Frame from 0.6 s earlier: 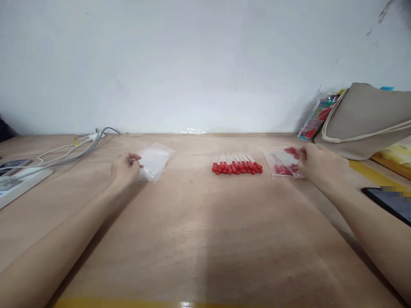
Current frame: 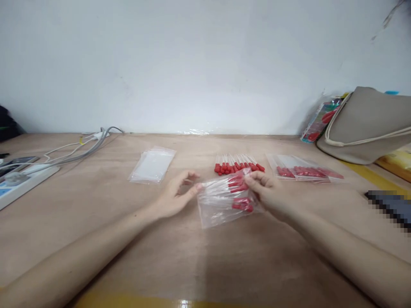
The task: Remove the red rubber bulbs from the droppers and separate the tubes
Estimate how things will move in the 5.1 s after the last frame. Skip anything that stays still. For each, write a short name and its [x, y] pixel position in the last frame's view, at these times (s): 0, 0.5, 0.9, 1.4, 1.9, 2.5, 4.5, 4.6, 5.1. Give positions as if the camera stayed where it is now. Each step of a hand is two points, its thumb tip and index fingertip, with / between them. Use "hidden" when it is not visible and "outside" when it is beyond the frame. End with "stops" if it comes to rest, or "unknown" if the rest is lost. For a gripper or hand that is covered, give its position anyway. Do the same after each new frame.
clear zip bag with red seal: [226, 198] [203, 214] [201, 214] [201, 215] [201, 215] [201, 215] [196, 221] [196, 218] [199, 214]
left hand: [199, 185]/[199, 177] [212, 202]/[221, 192] [214, 198]/[223, 199] [214, 198]/[217, 201] [215, 197]/[222, 199] [215, 198]/[221, 200] [214, 204]/[209, 207] [212, 204]/[210, 207] [210, 197]/[219, 193]
right hand: [243, 176]/[247, 183] [219, 205]/[217, 195] [215, 203]/[217, 189] [219, 203]/[216, 190] [220, 206]/[218, 189] [220, 205]/[219, 188] unknown

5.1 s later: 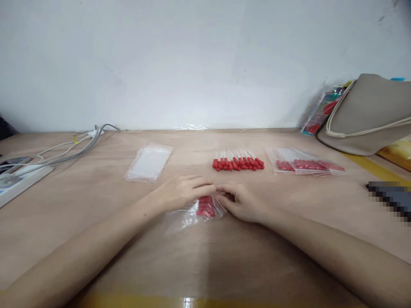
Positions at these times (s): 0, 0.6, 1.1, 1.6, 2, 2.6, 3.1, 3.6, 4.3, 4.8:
clear zip bag with red seal: [196, 211] [204, 201] stops
pair of red-bulb droppers: hidden [210, 194] [221, 187] [260, 136] [245, 157] [245, 154] hidden hidden hidden hidden
pair of red-bulb droppers: hidden hidden hidden hidden hidden hidden hidden [215, 200] [220, 191] [258, 136]
left hand: [207, 194]/[217, 190] [202, 213]/[212, 187] [203, 212]/[212, 187] [203, 211]/[211, 187] [203, 211]/[212, 187] [203, 212]/[211, 188] [202, 212]/[211, 187] [203, 206]/[211, 187] stops
right hand: [218, 196]/[211, 198] [211, 206]/[211, 200] [222, 188]/[220, 189] [267, 141]/[264, 136] [248, 160]/[244, 158] [245, 157]/[244, 155] [227, 191]/[227, 191] [219, 215]/[219, 207] [220, 195]/[219, 192] [259, 137]/[259, 135]

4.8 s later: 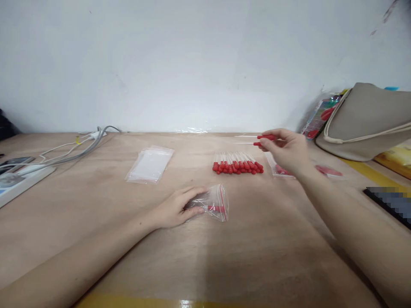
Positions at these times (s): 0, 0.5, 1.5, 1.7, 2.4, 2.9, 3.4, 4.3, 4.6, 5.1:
clear zip bag with red seal: [207, 204] [207, 203] [206, 205] [205, 206] [204, 207] [203, 209] [196, 205] [145, 168] stops
large clear zip bag: hidden hidden hidden hidden hidden hidden hidden hidden [212, 221] [205, 229]
pair of red-bulb droppers: [258, 140] [237, 156] hidden hidden hidden hidden hidden hidden hidden hidden
single red-bulb dropper: [211, 209] [211, 209] [211, 209] [211, 209] [263, 146] hidden hidden hidden hidden hidden
left hand: [203, 210]/[210, 190] [203, 210]/[211, 191] [203, 211]/[210, 191] [203, 211]/[210, 191] [195, 224]/[207, 192] [195, 206]/[206, 194] [194, 198]/[189, 193] [170, 164]/[169, 159] [202, 190]/[204, 184] [205, 197]/[204, 190]
right hand: [259, 142]/[259, 139] [236, 156]/[234, 156] [227, 196]/[227, 199] [219, 215]/[218, 215] [269, 145]/[272, 146] [263, 154]/[265, 161] unknown

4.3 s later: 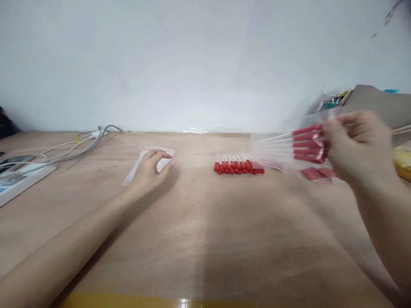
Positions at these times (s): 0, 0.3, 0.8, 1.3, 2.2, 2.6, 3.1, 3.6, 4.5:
large clear zip bag: hidden [213, 221] [206, 229] [222, 235] [220, 239] [222, 244] [222, 239] [219, 206] [222, 205]
left hand: [172, 164]/[170, 158] [203, 190]/[206, 184] [206, 197]/[205, 190] [213, 196]/[211, 203] [215, 195]/[209, 205] [210, 203]/[209, 207] [204, 198]/[204, 204] [192, 193]/[193, 190] [210, 198]/[209, 194]

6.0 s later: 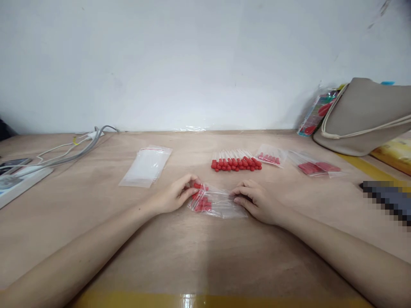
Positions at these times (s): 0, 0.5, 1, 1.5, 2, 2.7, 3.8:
large clear zip bag: [218, 202] [218, 201] [218, 196] [222, 186] stops
small bunch of red-bulb droppers: [204, 190] [200, 191] [201, 184] [167, 162] [205, 157] [209, 160] [209, 161]
left hand: [196, 189]/[199, 187] [193, 196]/[199, 188] [197, 186]/[201, 184] [162, 164]/[165, 159] [199, 161]/[204, 160] [208, 167]/[208, 161] [207, 198]/[210, 193]
right hand: [237, 199]/[231, 199] [237, 196]/[231, 195] [231, 201]/[222, 185] [237, 188]/[227, 180] [235, 197]/[227, 182] [235, 199]/[226, 183] [231, 196]/[220, 181]

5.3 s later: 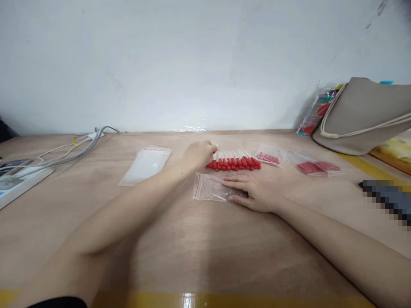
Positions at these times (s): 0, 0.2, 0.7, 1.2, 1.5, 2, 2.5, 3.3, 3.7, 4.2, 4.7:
large clear zip bag: [217, 187] [217, 188] [216, 192] [218, 191] [204, 194] [151, 161] stops
zip bag of red droppers: [268, 156] [268, 156] [268, 156] [267, 155] [269, 156] [283, 148] [229, 187] [222, 195] [227, 197] [223, 200] [224, 205]
left hand: [211, 155]/[217, 157] [212, 161]/[215, 163] [201, 201]/[208, 181] [204, 183]/[200, 173] [189, 188]/[184, 185] [141, 167]/[134, 159] [210, 181]/[205, 177] [212, 191]/[207, 183] [213, 193]/[207, 188] [211, 188]/[208, 185] [206, 183]/[204, 186]
right hand: [231, 199]/[221, 183] [231, 200]/[221, 184] [230, 202]/[220, 185] [257, 165]/[253, 161] [272, 163]/[269, 161] [288, 151]/[297, 160] [213, 196]/[215, 205] [211, 182]/[203, 184] [207, 181]/[208, 185] stops

